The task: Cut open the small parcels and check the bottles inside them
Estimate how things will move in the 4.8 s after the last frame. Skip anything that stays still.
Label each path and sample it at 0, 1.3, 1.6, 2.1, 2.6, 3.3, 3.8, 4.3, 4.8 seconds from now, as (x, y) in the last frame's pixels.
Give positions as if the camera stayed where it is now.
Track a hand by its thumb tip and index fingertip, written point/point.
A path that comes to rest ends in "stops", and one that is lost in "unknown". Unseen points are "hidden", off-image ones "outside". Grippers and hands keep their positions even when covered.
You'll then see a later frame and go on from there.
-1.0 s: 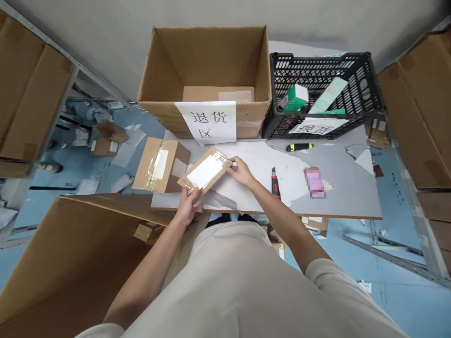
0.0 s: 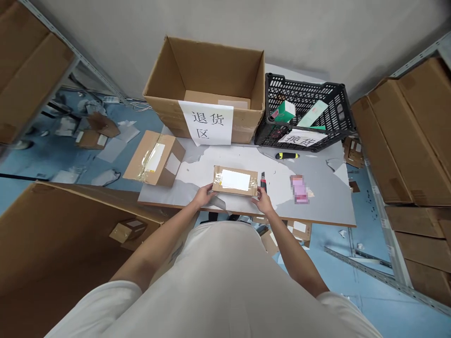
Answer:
red and black utility knife: (264, 184) (264, 184) (264, 184) (264, 184) (264, 184) (264, 184) (264, 184) (262, 182) (267, 163)
left hand: (219, 194)/(217, 184) (217, 194)/(215, 185) (214, 188)/(213, 183) (216, 179)/(214, 177) (214, 190)/(214, 187) (208, 185)/(212, 182) (213, 190)/(213, 186) (217, 180)/(211, 173) (222, 189)/(222, 177)
right hand: (251, 200)/(254, 189) (246, 198)/(250, 186) (254, 187)/(254, 183) (254, 178)/(251, 179) (247, 193)/(250, 182) (253, 186)/(250, 181) (248, 193)/(248, 184) (258, 184)/(259, 182) (264, 177)/(267, 168)

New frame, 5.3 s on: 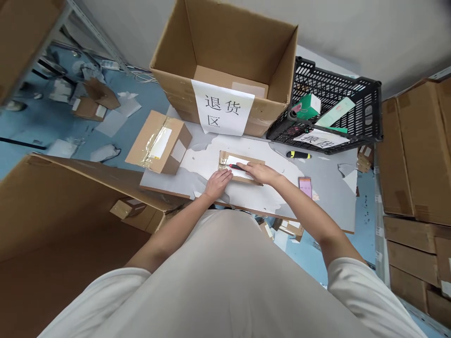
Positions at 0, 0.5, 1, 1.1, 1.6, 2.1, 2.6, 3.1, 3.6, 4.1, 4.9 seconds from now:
red and black utility knife: (240, 168) (237, 166) (243, 171) (245, 171) (281, 178) (304, 184) (300, 186) (301, 187) (298, 198) (309, 204) (286, 157)
left hand: (227, 180)/(234, 176) (227, 179)/(234, 176) (227, 179)/(233, 176) (227, 179)/(233, 176) (228, 178)/(233, 176) (232, 182)/(235, 174) (239, 184)/(242, 155) (239, 182)/(242, 156) (238, 182)/(242, 156) (239, 181)/(242, 155) (232, 190)/(229, 191)
right hand: (247, 173)/(236, 164) (251, 173)/(236, 165) (253, 173)/(237, 164) (254, 173)/(238, 165) (285, 178)/(268, 171) (292, 190)/(289, 176) (278, 193)/(277, 182) (278, 199)/(277, 185) (276, 208)/(276, 194) (285, 209)/(284, 201) (268, 153)/(267, 154)

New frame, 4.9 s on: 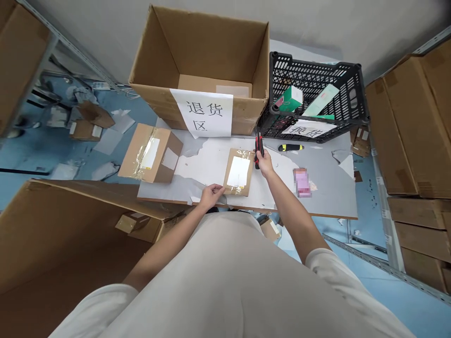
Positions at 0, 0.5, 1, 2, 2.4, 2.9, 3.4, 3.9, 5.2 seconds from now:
red and black utility knife: (259, 149) (257, 190) (263, 160) (264, 178) (266, 179) (268, 182) (272, 192) (260, 180) (257, 181)
left hand: (225, 190)/(223, 191) (233, 153)/(232, 144) (213, 171)/(209, 171) (230, 184)/(228, 156) (230, 184)/(228, 156) (230, 183)/(228, 157) (231, 184)/(228, 157) (207, 157)/(209, 153) (213, 189)/(210, 175)
right hand: (256, 149)/(256, 150) (257, 191)/(255, 190) (262, 165)/(259, 165) (267, 185)/(266, 173) (267, 186)/(267, 175) (271, 190)/(267, 177) (275, 199)/(274, 186) (259, 182)/(259, 181) (257, 184)/(256, 183)

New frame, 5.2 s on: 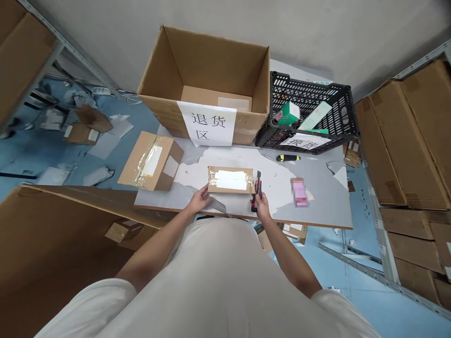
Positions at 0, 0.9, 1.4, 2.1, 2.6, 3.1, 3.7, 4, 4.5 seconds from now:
red and black utility knife: (257, 191) (259, 183) (257, 195) (261, 178) (239, 178) (227, 175) (268, 180) (280, 186) (269, 190)
left hand: (213, 198)/(210, 184) (213, 184)/(213, 180) (214, 195)/(211, 188) (219, 189)/(212, 177) (222, 189)/(226, 186) (220, 189)/(225, 185) (221, 188)/(225, 186) (223, 189)/(226, 185) (231, 192)/(231, 163)
right hand: (257, 194)/(256, 193) (259, 187)/(259, 185) (257, 199)/(258, 196) (261, 182)/(261, 179) (243, 184)/(238, 174) (235, 180)/(225, 172) (280, 183)/(268, 177) (286, 192)/(281, 181) (270, 193)/(270, 184)

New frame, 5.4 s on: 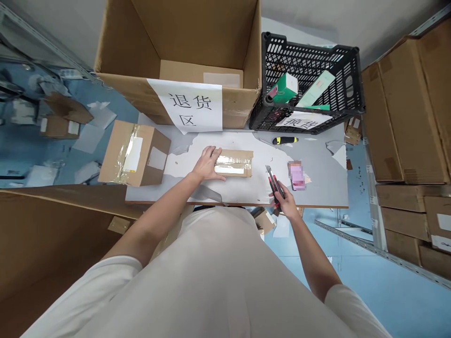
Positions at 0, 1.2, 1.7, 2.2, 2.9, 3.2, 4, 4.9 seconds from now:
red and black utility knife: (276, 188) (250, 186) (258, 160) (259, 178) (262, 192) (266, 197) (256, 195) (256, 195)
left hand: (226, 179)/(222, 150) (214, 153)/(212, 145) (211, 176)/(201, 155) (223, 184)/(218, 155) (223, 183)/(218, 155) (223, 184)/(218, 154) (214, 184)/(222, 177) (210, 185)/(215, 167)
right hand: (273, 191)/(273, 183) (251, 183)/(250, 183) (260, 164)/(257, 163) (259, 184)/(261, 172) (266, 197)/(261, 183) (271, 199)/(266, 186) (248, 172)/(252, 158) (232, 168)/(228, 163)

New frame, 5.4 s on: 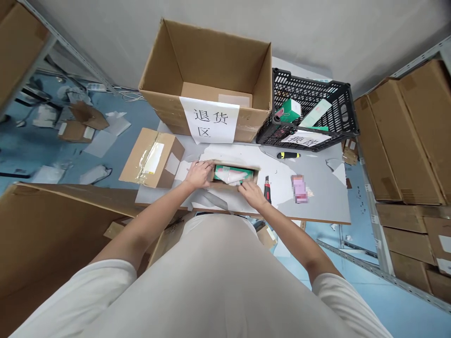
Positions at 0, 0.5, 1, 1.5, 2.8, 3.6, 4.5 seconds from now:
small taped cardboard parcel: (234, 177) (236, 175) (235, 176) (237, 175) (236, 171) (232, 156) (232, 155)
green and white product box: (233, 175) (233, 175) (233, 175) (233, 175) (230, 167) (227, 196) (230, 194)
left hand: (214, 182)/(216, 167) (221, 183)/(217, 163) (220, 183)/(220, 171) (223, 189)/(216, 163) (223, 183)/(216, 158) (216, 184)/(219, 166) (231, 199)/(231, 181)
right hand: (243, 188)/(240, 190) (246, 187)/(244, 184) (254, 179)/(252, 176) (260, 181)/(257, 177) (237, 173)/(235, 161) (238, 202)/(232, 191) (244, 198)/(236, 198)

